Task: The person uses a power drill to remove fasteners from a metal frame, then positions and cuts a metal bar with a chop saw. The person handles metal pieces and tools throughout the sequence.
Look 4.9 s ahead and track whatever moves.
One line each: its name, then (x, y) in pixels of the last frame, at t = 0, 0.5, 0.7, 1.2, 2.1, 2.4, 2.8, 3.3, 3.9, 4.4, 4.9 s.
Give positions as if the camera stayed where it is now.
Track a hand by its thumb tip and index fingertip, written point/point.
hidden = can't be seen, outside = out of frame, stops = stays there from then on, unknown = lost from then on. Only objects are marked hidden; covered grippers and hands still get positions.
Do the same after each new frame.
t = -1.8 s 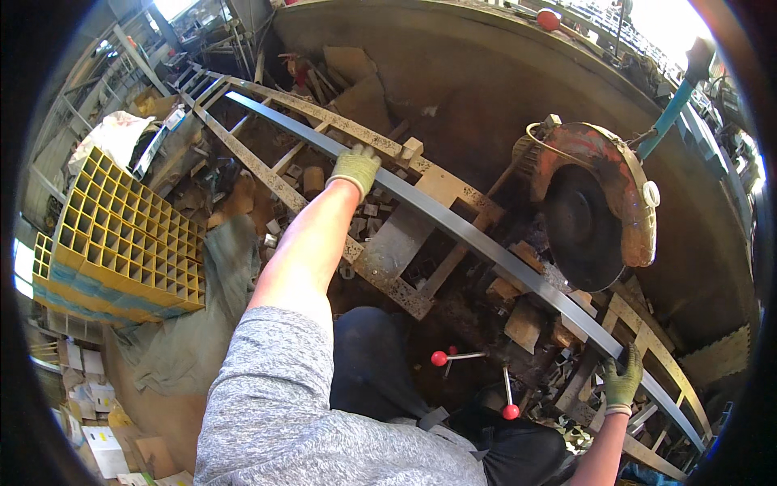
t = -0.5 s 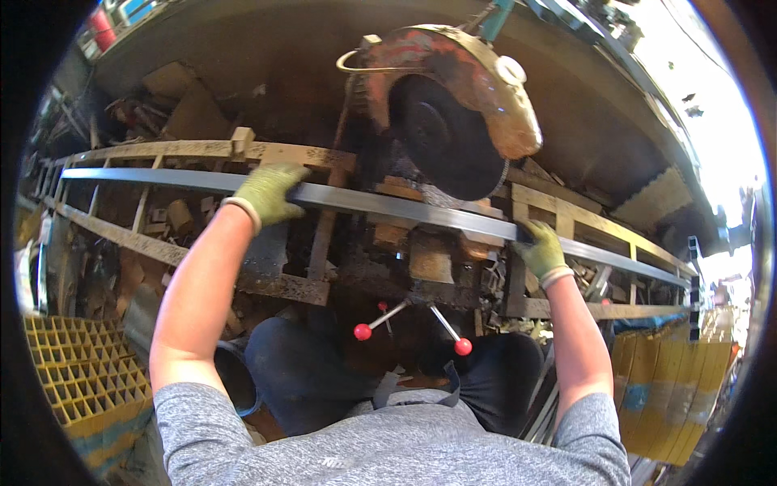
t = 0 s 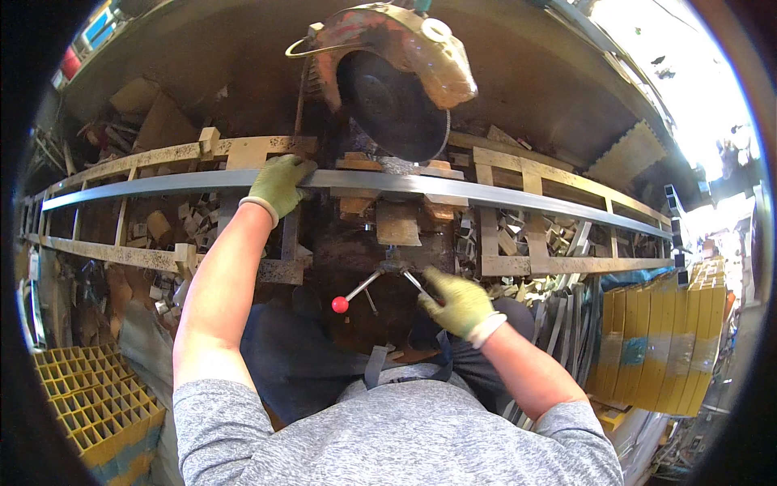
long square metal tube: (376, 181) (391, 182) stops
vise handle with red knobs: (391, 273) (391, 276) (390, 275) (395, 275) (376, 279) (374, 277) (375, 276) (381, 280) stops
left hand: (301, 188)/(312, 163) (303, 191)/(310, 165) (304, 186)/(310, 161) (392, 301)/(379, 297) (354, 284)/(359, 289) (356, 283)/(358, 288) (364, 286)/(365, 288) (320, 255)/(325, 244) (283, 245)/(286, 237) (253, 204)/(262, 196) (260, 205)/(269, 198)
right hand: (425, 288)/(432, 271) (379, 290)/(381, 291) (375, 297)/(379, 289) (418, 294)/(422, 288) (370, 289)/(376, 297) (361, 288)/(366, 293) (357, 296)/(365, 293) (459, 296)/(454, 288) (569, 275)/(558, 262) (599, 70)/(578, 61) unknown

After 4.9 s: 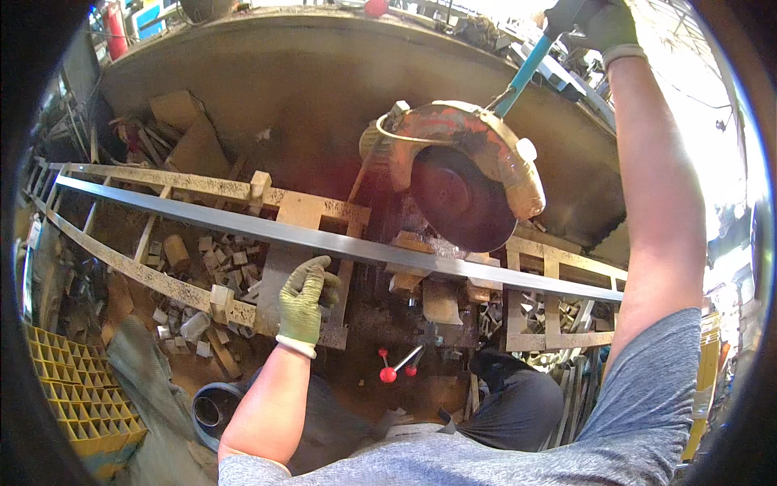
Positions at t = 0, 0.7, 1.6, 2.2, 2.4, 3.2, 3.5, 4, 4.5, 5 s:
orange chop saw head with blue handle: (464, 168) (467, 180) (487, 208) (480, 200) (475, 198) (477, 200) (479, 206) (483, 206) (485, 210) (486, 216)
left hand: (319, 268)/(326, 262) (329, 273)/(332, 268) (337, 276)/(339, 271) (337, 276)/(339, 269) (340, 276)/(339, 267) (334, 272)/(335, 268) stops
right hand: outside (621, 3)/(612, 2) (696, 89)/(680, 99) (679, 86)/(673, 82) (673, 93)/(664, 86) (678, 95)/(671, 89) (687, 109)/(679, 102) (692, 124)/(684, 116) (698, 141)/(689, 130) (702, 158)/(693, 148)

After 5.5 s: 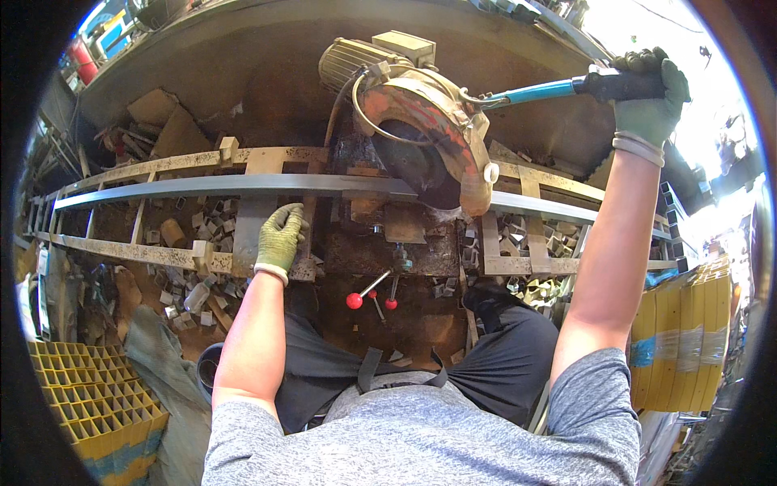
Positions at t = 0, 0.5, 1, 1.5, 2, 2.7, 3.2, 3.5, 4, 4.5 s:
orange chop saw head with blue handle: (425, 131) (426, 132) (428, 133) (428, 127) (424, 131) (418, 133) (410, 114) (402, 91) stops
left hand: (299, 209)/(303, 208) (301, 210)/(304, 207) (300, 211)/(304, 208) (301, 214)/(305, 210) (302, 212)/(305, 208) (308, 209)/(312, 202) (354, 238)/(356, 226) (353, 245)/(355, 232) (375, 278)/(374, 262) (379, 288)/(370, 286)
right hand: (669, 67)/(655, 52) (677, 93)/(662, 73) (678, 96)/(661, 76) (674, 99)/(662, 81) (675, 102)/(662, 84) (684, 139)/(670, 121) outside outside outside (395, 303)/(407, 284)

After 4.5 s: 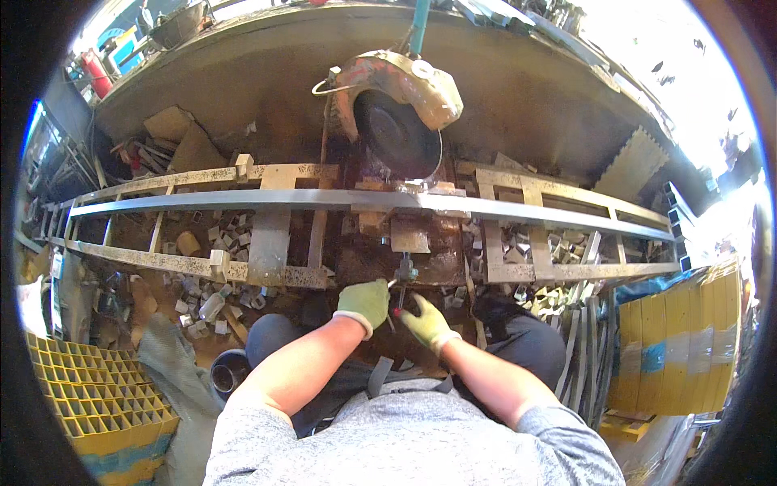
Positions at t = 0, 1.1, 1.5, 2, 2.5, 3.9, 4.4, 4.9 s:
shorter square metal tube with mitred end: hidden hidden hidden (227, 187) (236, 224) outside outside outside
left hand: (386, 296)/(378, 294) (448, 326)/(448, 328) (301, 201)/(307, 209) (298, 191)/(303, 198) (217, 220)/(232, 217) (195, 455)/(175, 409) (237, 464)/(222, 440) (202, 444)/(203, 440)
right hand: (402, 311)/(414, 294) (415, 269)/(407, 254) (445, 281)/(438, 271) (420, 285)/(416, 268) (357, 252)/(350, 223) (367, 285)/(347, 253) (328, 289)/(299, 280) (255, 363)/(230, 360)

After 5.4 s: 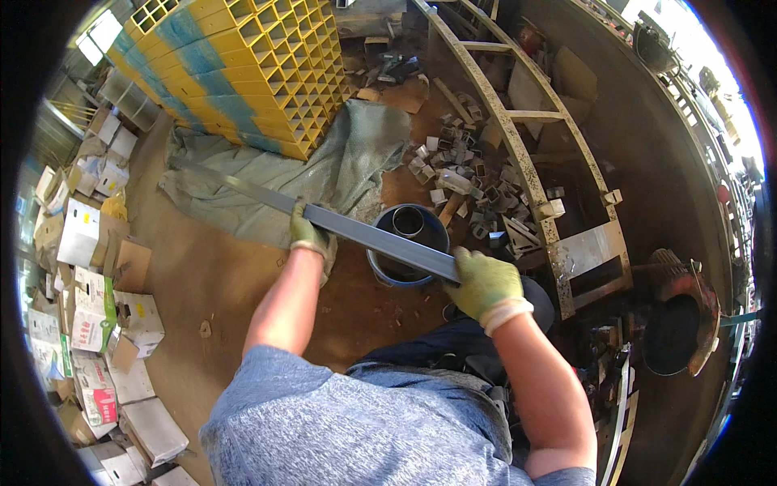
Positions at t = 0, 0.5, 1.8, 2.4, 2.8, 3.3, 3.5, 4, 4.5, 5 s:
long square metal tube: (622, 407) (622, 407) (622, 407) (622, 407) (622, 407) (622, 407) (622, 407) (622, 407) (642, 460) (643, 477)
shorter square metal tube with mitred end: (334, 222) (310, 193) (337, 160) (322, 181) (322, 181) (322, 181) (322, 181) hidden hidden hidden
blue bucket with a can inside: (408, 245) (408, 245) (408, 245) (405, 249) (400, 271) (377, 280) (379, 278) (430, 301) stops
left hand: (302, 198)/(314, 205) (275, 172)/(292, 175) (368, 190)/(358, 194) (376, 274)/(373, 267) (370, 293)/(369, 282) (356, 302)/(358, 298) (347, 298)/(343, 298) (584, 321)/(597, 318) (623, 414)/(637, 404) (629, 428)/(627, 410)
right hand: (454, 287)/(465, 258) (457, 269)/(466, 238) (547, 303)/(553, 287) (556, 321)/(560, 305) (560, 346)/(563, 331) (553, 384)/(561, 371) (587, 408)/(597, 400) (608, 430)/(599, 425) (617, 437)/(614, 432) (621, 450)/(619, 443)

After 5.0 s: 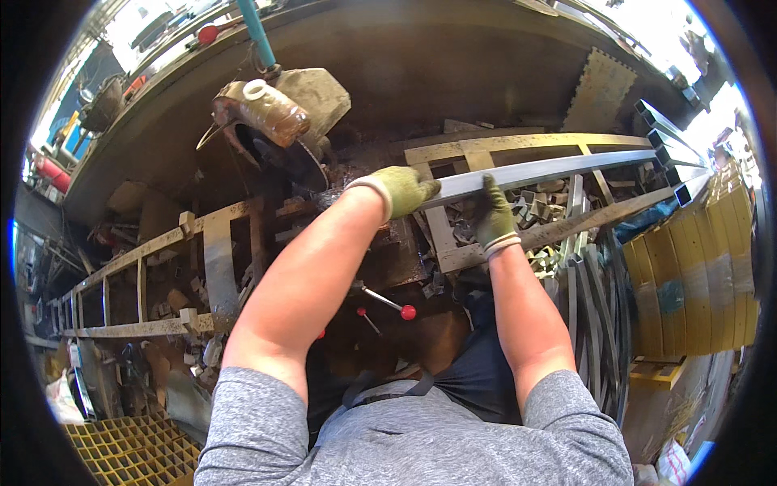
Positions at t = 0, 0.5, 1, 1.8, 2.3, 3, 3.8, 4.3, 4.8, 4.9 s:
long square metal tube: (516, 175) (500, 186) (383, 192) (295, 221) (254, 234) (216, 248) (207, 249) (254, 234) stops
left hand: (439, 187)/(415, 188) (330, 241)/(338, 209) (213, 255)/(216, 231) (258, 244)/(261, 224) (238, 255)/(232, 228) (239, 249)/(241, 224) (207, 255)/(216, 237) (203, 255)/(208, 232) (274, 239)/(277, 215) (275, 239)/(277, 214)
right hand: (487, 175)/(476, 177) (401, 215)/(401, 221) (379, 247)/(381, 229) (375, 252)/(373, 238) (383, 255)/(378, 240) (392, 241)/(387, 228) (390, 249)/(384, 236) (382, 254)/(377, 239) (374, 263)/(371, 245) (380, 258)/(378, 241)

